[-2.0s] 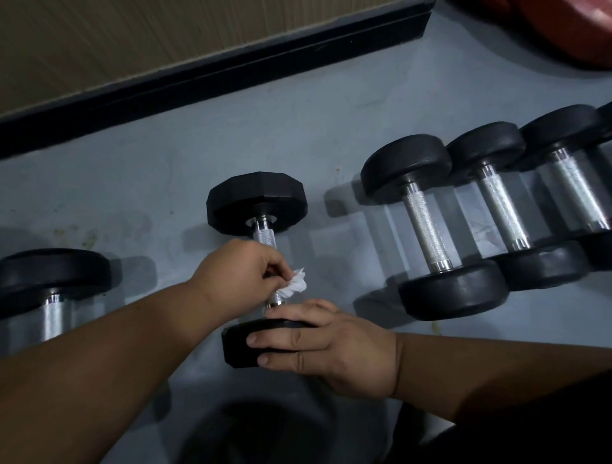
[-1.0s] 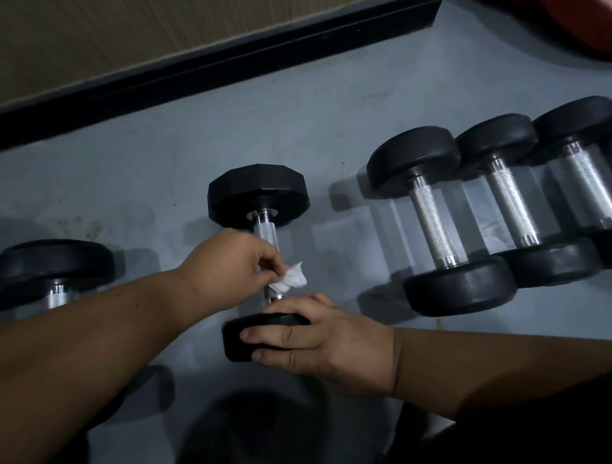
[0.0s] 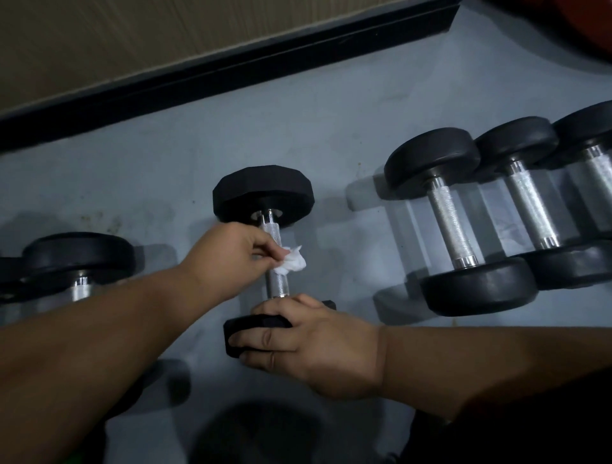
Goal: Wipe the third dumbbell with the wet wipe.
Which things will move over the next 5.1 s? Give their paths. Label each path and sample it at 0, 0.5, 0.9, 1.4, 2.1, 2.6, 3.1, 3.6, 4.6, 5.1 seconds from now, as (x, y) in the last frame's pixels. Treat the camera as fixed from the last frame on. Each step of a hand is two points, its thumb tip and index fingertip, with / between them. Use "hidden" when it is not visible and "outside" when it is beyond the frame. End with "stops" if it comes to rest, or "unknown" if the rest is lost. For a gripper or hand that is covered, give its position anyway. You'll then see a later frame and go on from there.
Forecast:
white wet wipe: (291, 260) (284, 247) (284, 243) (287, 292) (284, 259) (283, 241) (289, 289) (279, 243) (271, 296) (261, 281)
black faceted dumbbell: (274, 258) (266, 262) (266, 261) (264, 261) (266, 262) (266, 261) (266, 262) (262, 262) (247, 263) (239, 266)
left hand: (280, 267)/(287, 263) (275, 239)/(285, 237) (272, 242)/(279, 237) (274, 293)/(282, 290) (269, 260)/(277, 259) (272, 235)/(280, 236) (278, 287)/(282, 286) (265, 234)/(276, 233) (257, 299)/(266, 297) (248, 276)/(258, 274)
right hand: (274, 351)/(243, 341) (269, 352)/(237, 344) (281, 352)/(248, 347) (293, 350)/(254, 340) (296, 346)/(257, 342) (296, 346)/(257, 342) (298, 350)/(257, 343) (289, 348)/(248, 345) (253, 360)/(215, 355) (244, 366)/(204, 357)

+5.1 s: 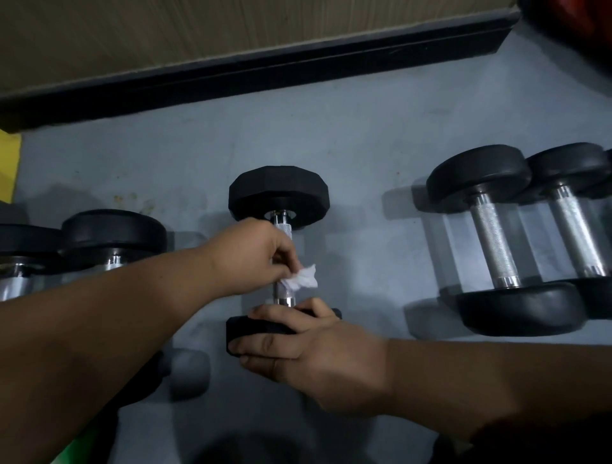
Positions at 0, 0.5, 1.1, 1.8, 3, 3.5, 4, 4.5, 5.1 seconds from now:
white wet wipe: (301, 278) (300, 267) (296, 235) (302, 293) (292, 237) (300, 280) (297, 236) (296, 257) (296, 294)
left hand: (288, 271)/(300, 270) (290, 263)/(297, 265) (284, 224)/(296, 226) (281, 299)/(292, 300) (276, 232)/(287, 232) (290, 275)/(294, 277) (284, 230)/(293, 231) (288, 259)/(290, 261) (275, 298)/(284, 302)
right hand: (281, 362)/(243, 349) (273, 360)/(239, 349) (278, 360)/(247, 353) (289, 353)/(262, 357) (288, 360)/(260, 366) (290, 362)/(266, 365) (292, 366)/(267, 373) (290, 368)/(275, 378) (273, 372)/(266, 382)

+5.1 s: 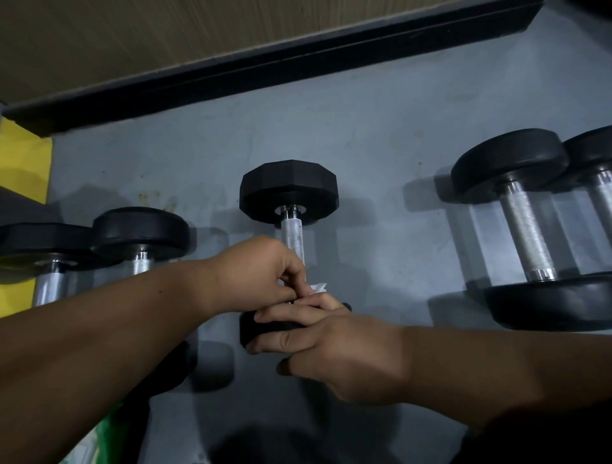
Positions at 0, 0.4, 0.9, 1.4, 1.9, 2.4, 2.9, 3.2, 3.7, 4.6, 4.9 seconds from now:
white wet wipe: (318, 288) (312, 269) (308, 259) (299, 257) (288, 237) (290, 281) (289, 239) (291, 294) (287, 227) (284, 289) (277, 239)
black faceted dumbbell: (294, 255) (292, 257) (288, 257) (280, 257) (269, 258) (267, 258) (269, 258) (267, 259) (268, 258) (259, 260) (256, 261)
left hand: (297, 293)/(306, 297) (300, 260)/(308, 261) (298, 253)/(304, 254) (287, 245)/(297, 247) (274, 236)/(280, 237) (277, 269)/(284, 270) (275, 235)/(282, 235) (272, 288)/(281, 290) (268, 223)/(278, 226) (272, 278)/(282, 278) (263, 234)/(271, 234)
right hand: (297, 365)/(291, 375) (301, 371)/(287, 379) (290, 371)/(284, 378) (278, 373)/(275, 375) (253, 367)/(255, 364) (269, 353)/(251, 359) (300, 338)/(259, 337) (299, 340)/(256, 339) (305, 333)/(274, 319) (292, 335)/(250, 324) (284, 339)/(240, 327)

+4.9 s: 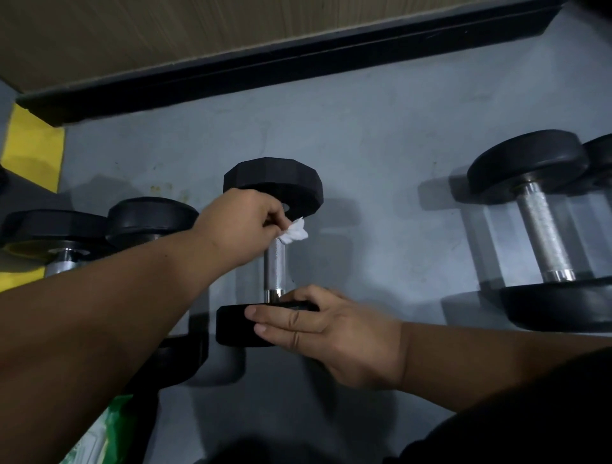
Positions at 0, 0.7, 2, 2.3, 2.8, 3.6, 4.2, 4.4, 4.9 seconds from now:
white wet wipe: (294, 232) (284, 279) (275, 268) (276, 265) (277, 244) (274, 238) (267, 242) (268, 238) (270, 284)
black faceted dumbbell: (274, 253) (262, 254) (260, 256) (259, 252) (262, 255) (260, 253) (248, 252) stops
left hand: (280, 227)/(288, 227) (272, 280)/(283, 275) (265, 260)/(274, 261) (266, 265)/(274, 261) (270, 238)/(270, 243) (268, 235)/(265, 240) (261, 241)/(255, 247) (262, 238)/(255, 244) (260, 285)/(260, 286)
right hand: (301, 331)/(258, 318) (271, 331)/(234, 321) (267, 341)/(227, 325) (239, 356)/(223, 343) (250, 342)/(226, 325) (245, 349)/(221, 320) (215, 350)/(195, 322) (222, 354)/(196, 325) (223, 358)/(195, 324)

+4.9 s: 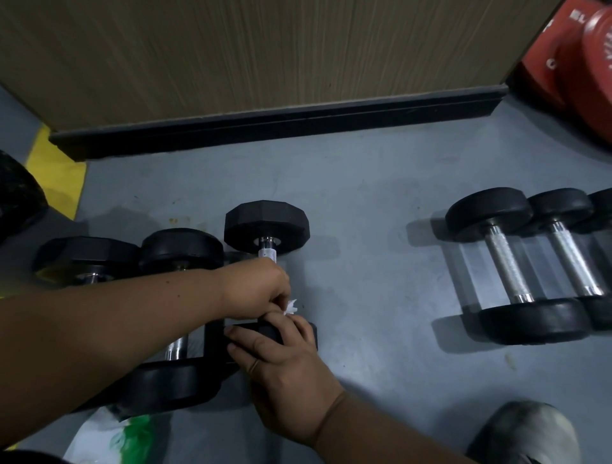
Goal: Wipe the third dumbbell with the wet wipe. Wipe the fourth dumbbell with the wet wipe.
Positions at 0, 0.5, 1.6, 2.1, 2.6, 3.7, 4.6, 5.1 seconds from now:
white wet wipe: (290, 308) (285, 263) (297, 251) (469, 252) (520, 275) (538, 284) (524, 268) (516, 259)
left hand: (281, 309)/(280, 310) (279, 262)/(275, 266) (292, 246)/(296, 245) (462, 247)/(465, 243) (512, 274)/(513, 269) (533, 277)/(529, 284) (505, 292)/(506, 297) (516, 261)/(512, 254)
right hand: (255, 373)/(229, 342) (254, 372)/(229, 342) (365, 325)/(338, 314) (568, 314)/(532, 277) (533, 328)/(547, 272) (529, 329)/(554, 277) (512, 332)/(526, 281) (524, 332)/(536, 283)

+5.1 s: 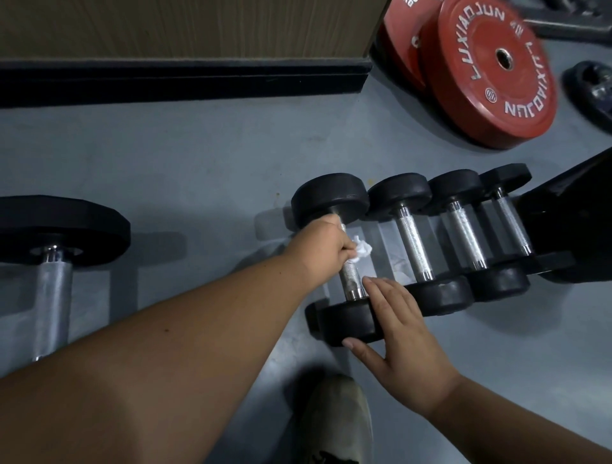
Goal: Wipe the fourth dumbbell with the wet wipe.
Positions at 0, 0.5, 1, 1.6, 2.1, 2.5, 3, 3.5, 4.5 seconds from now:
white wet wipe: (359, 250) (365, 286) (351, 252) (352, 281) (342, 243) (347, 289) (333, 249) (340, 283) (341, 280)
black round dumbbell: (346, 258) (341, 258) (338, 259) (332, 258) (333, 261) (322, 262) (323, 262) (320, 262) (318, 259)
left hand: (357, 252)/(356, 244) (354, 288)/(356, 286) (347, 255)/(349, 247) (347, 283)/(347, 277) (337, 244)/(337, 239) (333, 290)/(337, 284) (329, 251)/(328, 246) (332, 288)/(333, 286) (336, 283)/(335, 281)
right hand: (347, 335)/(366, 278) (354, 339)/(362, 287) (345, 360)/(354, 291) (338, 364)/(342, 297) (341, 373)/(339, 298) (329, 383)/(317, 310) (332, 385)/(317, 309) (327, 391)/(302, 319) (326, 373)/(299, 327)

